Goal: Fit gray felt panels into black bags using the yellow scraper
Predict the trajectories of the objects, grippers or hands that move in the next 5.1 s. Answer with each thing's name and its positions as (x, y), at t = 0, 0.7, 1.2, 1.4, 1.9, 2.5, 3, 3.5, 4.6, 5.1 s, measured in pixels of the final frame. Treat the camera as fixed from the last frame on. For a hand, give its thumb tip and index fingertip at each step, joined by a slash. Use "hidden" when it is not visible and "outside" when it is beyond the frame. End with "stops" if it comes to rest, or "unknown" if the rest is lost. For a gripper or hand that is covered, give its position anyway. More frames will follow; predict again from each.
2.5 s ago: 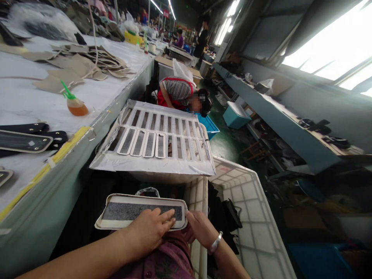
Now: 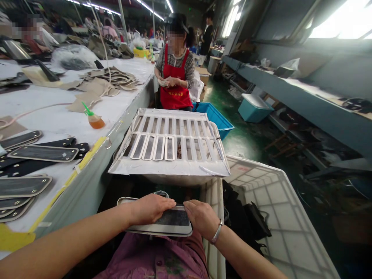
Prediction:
black bag with gray felt bottom: (157, 220) (157, 219) (154, 224) (154, 223) (155, 218) (150, 216) (145, 216) (154, 211) (151, 212) (152, 217)
left hand: (164, 212)/(178, 209) (171, 207)/(173, 210) (168, 213)/(177, 207) (170, 214)/(179, 207) (156, 209)/(167, 206) (135, 208)/(149, 203) (116, 204)/(128, 205) (124, 210)/(136, 201) (170, 222)/(171, 224) (158, 229)/(158, 224)
right hand: (186, 208)/(185, 212) (184, 205)/(186, 210) (182, 202)/(189, 215) (181, 207)/(183, 212) (172, 204)/(167, 202) (149, 202)/(149, 208) (128, 201)/(126, 203) (159, 196)/(159, 200) (188, 225)/(185, 226) (182, 244)/(176, 223)

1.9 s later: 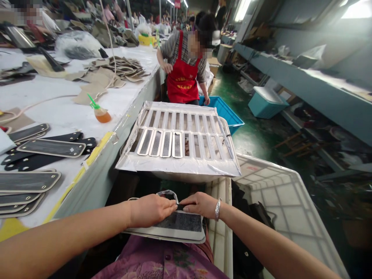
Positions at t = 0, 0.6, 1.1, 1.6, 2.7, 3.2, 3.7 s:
black bag with gray felt bottom: (166, 222) (161, 221) (155, 221) (164, 215) (162, 216) (163, 222) (162, 220)
left hand: (167, 213)/(179, 210) (145, 211)/(159, 207) (126, 207)/(138, 208) (134, 213)/(146, 204) (183, 228)/(184, 231) (171, 237)/(171, 232) (164, 230)/(162, 234)
right hand: (184, 209)/(178, 205) (159, 206)/(159, 211) (138, 204)/(135, 205) (171, 200)/(169, 203) (203, 234)/(198, 233) (196, 254)/(189, 231) (176, 249)/(173, 229)

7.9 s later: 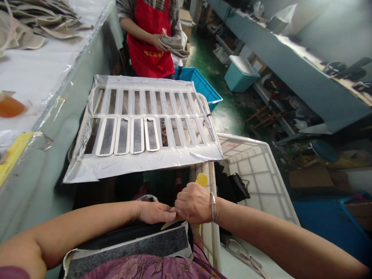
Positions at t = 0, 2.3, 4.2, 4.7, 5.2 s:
black bag with gray felt bottom: (128, 250) (136, 253) (127, 251) (129, 255) (133, 255)
yellow scraper: (187, 200) (229, 276) (187, 245) (227, 247) (210, 230)
left hand: (176, 216)/(175, 228) (190, 276)/(187, 213) (171, 258)/(190, 213) (182, 273)/(180, 223) (182, 278)/(180, 228)
right hand: (173, 210)/(182, 208) (217, 252)/(210, 260) (181, 248)/(185, 235) (222, 241)/(216, 237) (199, 233)/(192, 233)

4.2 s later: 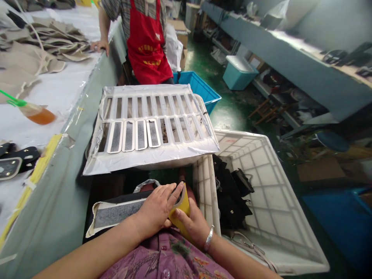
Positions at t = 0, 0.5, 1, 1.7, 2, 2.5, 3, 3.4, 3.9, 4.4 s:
black bag with gray felt bottom: (135, 212) (136, 217) (139, 216) (125, 219) (115, 220) (134, 214) (135, 212) (130, 207) (126, 219) (119, 230)
yellow scraper: (181, 211) (207, 202) (194, 191) (136, 194) (106, 192) (94, 194) (109, 193) (123, 194) (150, 209) (110, 262)
left hand: (169, 222)/(183, 186) (177, 230)/(175, 194) (176, 231)/(175, 196) (82, 216)/(99, 198) (79, 216)/(99, 195) (82, 221)/(101, 209) (99, 220)/(105, 205) (93, 202)/(106, 191) (80, 213)/(102, 204) (78, 227)/(99, 207)
right hand: (176, 211)/(180, 206) (201, 195)/(200, 197) (185, 192)/(182, 197) (124, 189)/(132, 190) (84, 196)/(101, 195) (69, 215)/(89, 203) (83, 208)/(100, 201) (100, 202)/(110, 201) (138, 200)/(142, 202) (95, 234)/(106, 217)

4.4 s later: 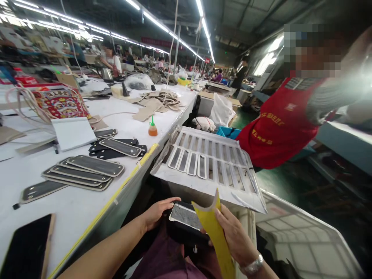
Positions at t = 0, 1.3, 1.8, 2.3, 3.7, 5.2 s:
black bag with gray felt bottom: (196, 223) (196, 217) (197, 215) hidden (188, 217) (207, 216)
yellow scraper: (215, 232) (180, 180) (187, 176) (168, 180) (179, 177) (174, 224)
right hand: (214, 208)/(207, 204) (175, 174)/(176, 171) (182, 171)/(182, 169) (165, 181)/(167, 173) (172, 170)/(172, 171) (171, 220)/(161, 239)

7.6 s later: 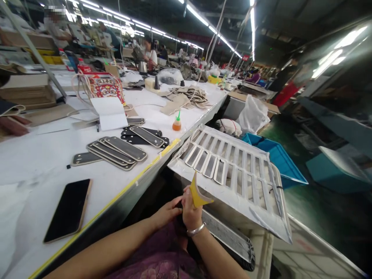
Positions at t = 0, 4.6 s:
black bag with gray felt bottom: (220, 233) (223, 226)
yellow scraper: (196, 198) (141, 179)
studded black and gray base panel: (126, 149) (217, 225)
left hand: (185, 210)/(189, 197) (194, 200)/(186, 203)

